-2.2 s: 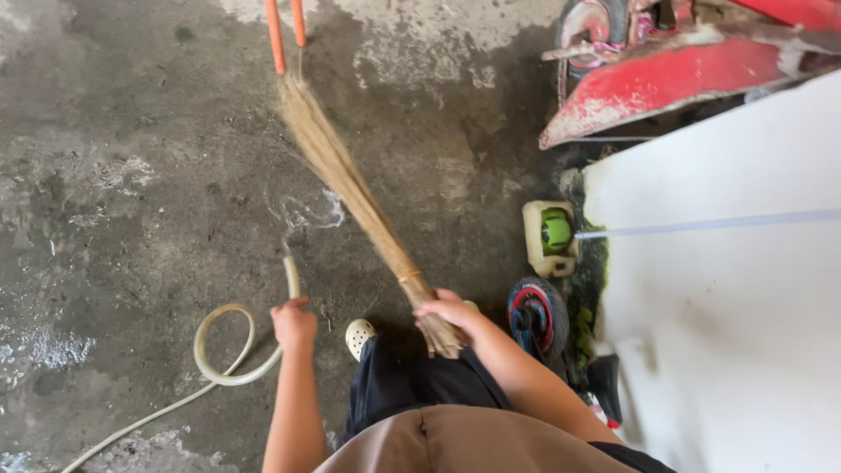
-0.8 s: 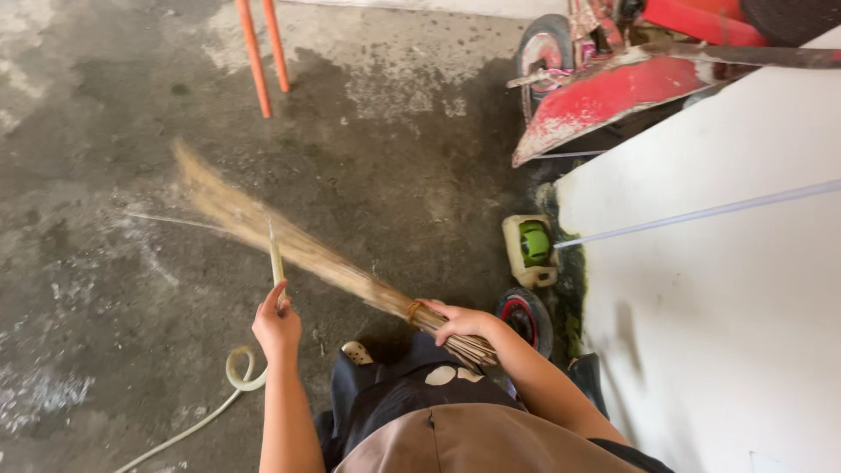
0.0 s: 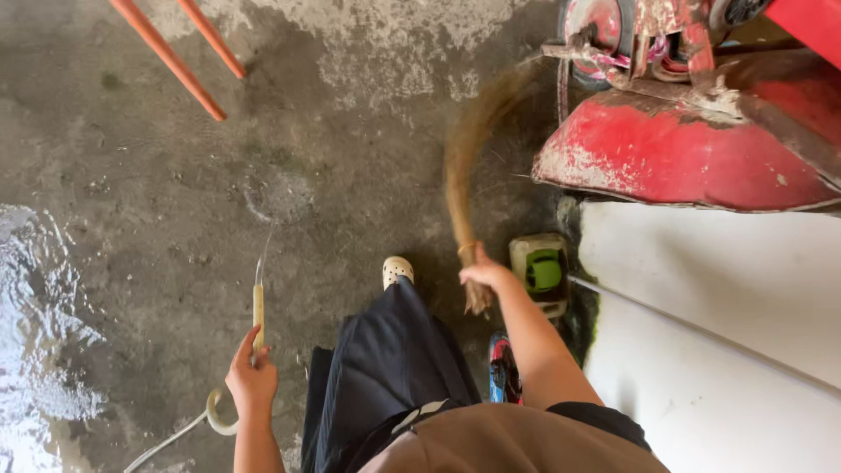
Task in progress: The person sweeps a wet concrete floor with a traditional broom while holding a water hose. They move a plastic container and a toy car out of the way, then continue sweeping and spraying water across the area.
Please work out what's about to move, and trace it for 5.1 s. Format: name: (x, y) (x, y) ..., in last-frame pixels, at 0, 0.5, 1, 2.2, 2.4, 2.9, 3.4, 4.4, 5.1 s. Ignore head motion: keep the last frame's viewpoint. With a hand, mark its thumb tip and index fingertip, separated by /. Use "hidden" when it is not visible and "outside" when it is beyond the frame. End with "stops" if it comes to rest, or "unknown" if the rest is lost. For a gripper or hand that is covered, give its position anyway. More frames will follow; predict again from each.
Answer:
straw stick broom: (460, 197) (431, 189) (454, 141) (422, 48) (478, 3) outside outside (311, 41) (353, 62)
pale yellow water hose: (259, 315) (266, 251) (274, 260) (295, 10) (299, 1) outside outside (210, 100) (213, 121)
left hand: (264, 351)/(256, 329) (272, 288)/(262, 264) (279, 298)/(267, 278) (297, 45)/(289, 35) (300, 32)/(291, 27) (321, 26)/(305, 25) outside (224, 118)/(228, 130) (227, 139)/(233, 150)
right hand: (462, 283)/(479, 244) (505, 316)/(505, 263) (461, 226)/(476, 187) (460, 138)/(465, 109) (520, 134)/(528, 108) (552, 54)/(560, 41) (611, 89)/(579, 47) (415, 101)/(396, 73) (411, 118)/(405, 84)

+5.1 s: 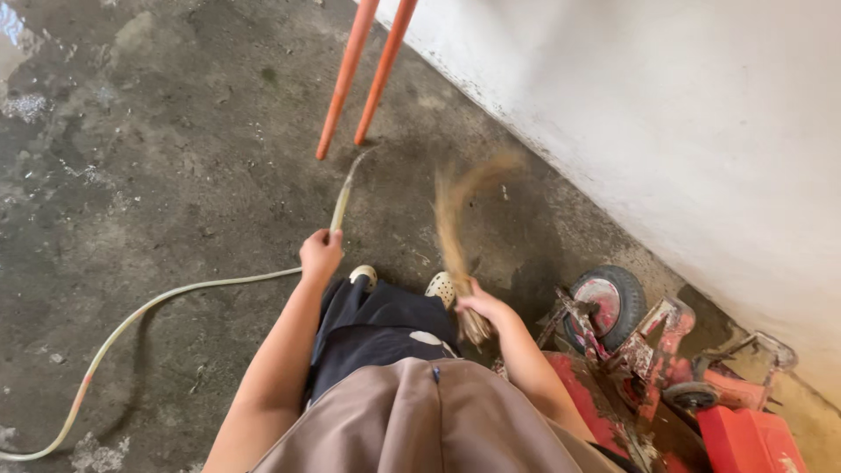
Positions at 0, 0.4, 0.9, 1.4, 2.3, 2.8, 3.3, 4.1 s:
straw stick broom: (449, 243) (473, 245) (479, 307) (465, 394) (216, 444) outside outside (201, 470)
pale yellow water hose: (339, 213) (347, 212) (354, 233) (300, 327) (90, 440) (88, 429) (210, 408) (272, 381)
left hand: (338, 232)/(333, 236) (347, 229)/(340, 232) (352, 249)/(344, 252) (302, 344)/(299, 345) (91, 469)/(100, 467) (120, 455)/(140, 439) (243, 449)/(239, 417) (297, 438)/(288, 405)
right hand: (460, 309)/(469, 277) (513, 343)/(520, 304) (500, 354)/(502, 353) (472, 405)/(467, 415) (259, 469)/(264, 429) outside/(234, 435) (306, 459)/(281, 447) outside

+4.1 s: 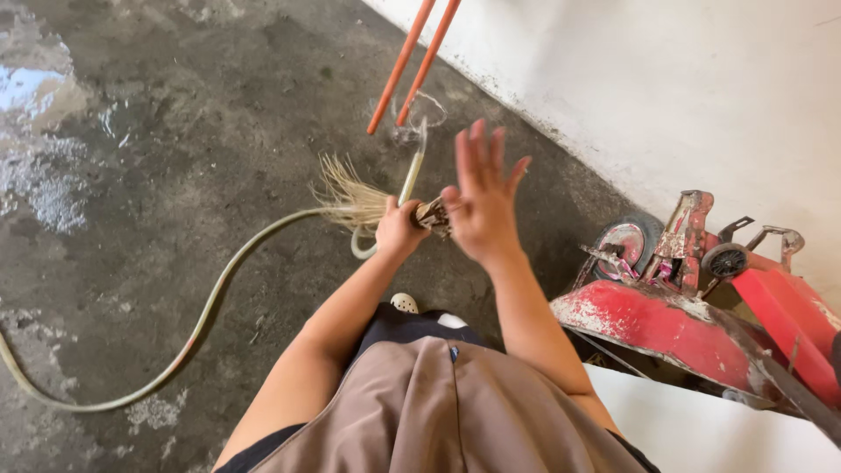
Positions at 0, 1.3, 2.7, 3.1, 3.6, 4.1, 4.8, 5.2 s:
straw stick broom: (381, 208) (362, 244) (365, 239) (365, 239) (365, 239) (365, 239) (286, 151) (225, 61)
pale yellow water hose: (410, 180) (377, 226) (325, 203) (374, 184) (402, 182) (337, 139) outside outside
left hand: (427, 234)/(420, 205) (391, 265)/(392, 255) (312, 128)/(311, 145) (356, 174)/(384, 194) (391, 195)/(386, 209) (335, 160)/(340, 178) outside outside
right hand: (443, 191)/(462, 138) (375, 224)/(389, 195) (332, 208)/(328, 177) (372, 154)/(373, 132) (432, 107)/(419, 126) (405, 205)/(407, 213) (265, 142)/(257, 159) (191, 46)/(182, 55)

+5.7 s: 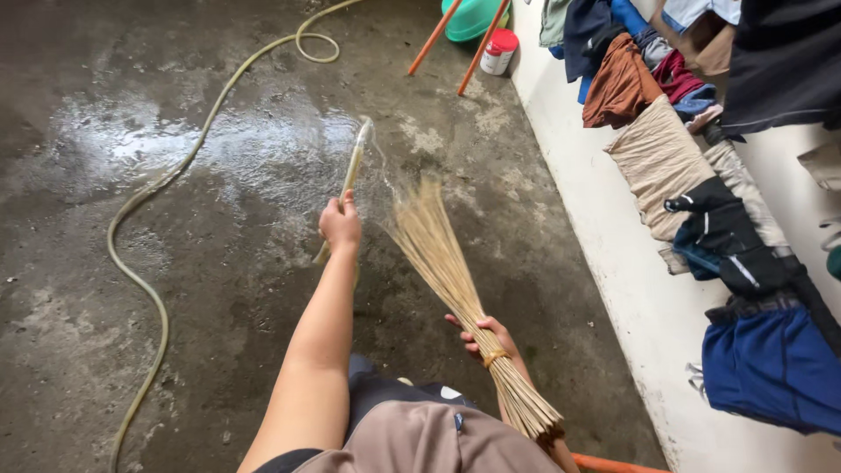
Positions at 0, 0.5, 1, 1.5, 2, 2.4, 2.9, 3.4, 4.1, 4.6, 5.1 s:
straw stick broom: (467, 309) (455, 181) (467, 99) (473, 94) (469, 62) (469, 62) (469, 62) (469, 62) (469, 62) (465, 66) (478, 67)
pale yellow water hose: (352, 173) (387, 92) (428, 28) outside outside outside outside outside outside outside (473, 21)
left hand: (349, 192)/(346, 206) (384, 109)/(377, 111) (423, 43)/(428, 46) outside outside outside outside outside outside outside/(459, 2) (454, 22)/(461, 27)
right hand: (481, 321)/(458, 310) (459, 153)/(443, 160) (472, 56)/(461, 65) (472, 58)/(472, 57) outside outside outside outside outside (471, 29)/(483, 43) (474, 35)/(469, 42)

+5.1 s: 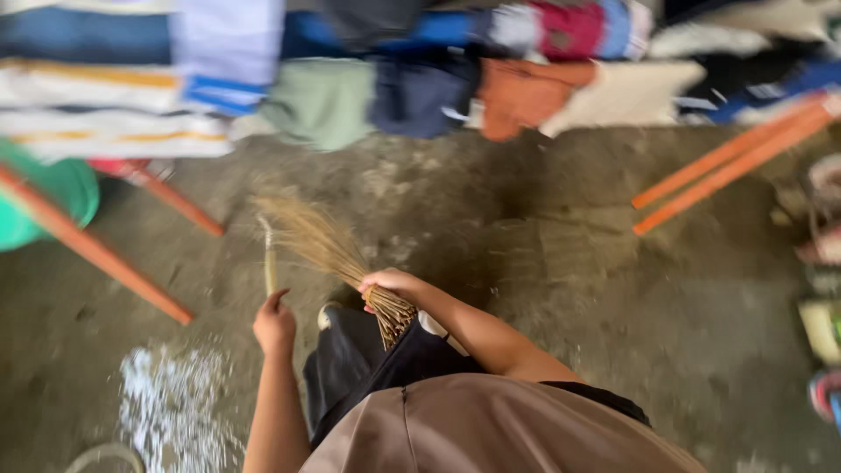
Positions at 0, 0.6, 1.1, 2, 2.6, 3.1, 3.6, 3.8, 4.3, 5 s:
straw stick broom: (344, 263) (566, 302) (670, 273) (621, 281) (703, 220) (589, 283) (703, 250) (651, 305) (684, 341) (813, 382)
pale yellow water hose: (271, 272) (480, 271) (555, 235) (642, 246) (659, 236) (645, 291) (654, 311) (657, 343) (711, 358) (796, 374)
left hand: (280, 308)/(284, 293) (474, 294)/(478, 285) (553, 257)/(555, 246) (654, 269)/(647, 256) (671, 258)/(666, 246) (665, 310)/(653, 299) (667, 328)/(658, 316) (673, 361)/(661, 346) (721, 378)/(705, 373) (804, 390)/(792, 389)
right hand: (362, 291)/(365, 297) (604, 366)/(588, 359) (687, 319)/(684, 321) (712, 313)/(681, 289) (743, 252)/(735, 249) (685, 292)/(648, 273) (761, 302)/(741, 280) (727, 351)/(699, 317) (834, 425)/(795, 383) outside

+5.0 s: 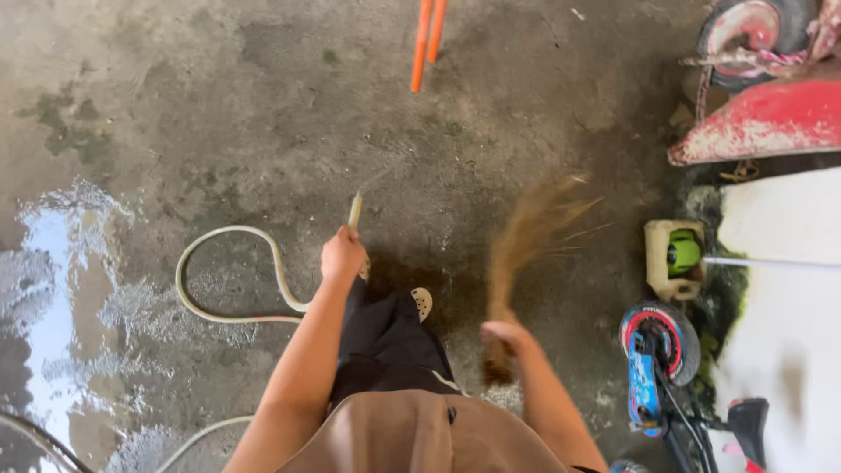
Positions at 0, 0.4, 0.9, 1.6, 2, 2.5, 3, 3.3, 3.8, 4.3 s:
straw stick broom: (505, 273) (380, 272) (536, 189) (723, 53) (574, 89) (700, 77) (483, 266) (482, 268) (755, 199) (587, 232)
pale yellow water hose: (355, 214) (336, 201) (386, 137) (521, 60) (489, 122) (477, 190) (452, 385) (467, 334) (593, 194) (564, 230)
left hand: (355, 235)/(352, 236) (336, 228)/(330, 221) (386, 155)/(380, 160) (527, 75)/(514, 78) (505, 133)/(488, 140) (490, 203)/(477, 206) (469, 392)/(457, 395) (484, 346)/(470, 347) (599, 214)/(580, 210) (576, 244)/(556, 243)
right hand: (478, 325)/(483, 317) (422, 332)/(417, 285) (578, 294)/(580, 246) (706, 93)/(708, 82) (620, 132)/(602, 103) (738, 135)/(724, 111) (533, 287)/(503, 266) (601, 285)/(555, 258) (766, 267)/(758, 243) (701, 293)/(666, 256)

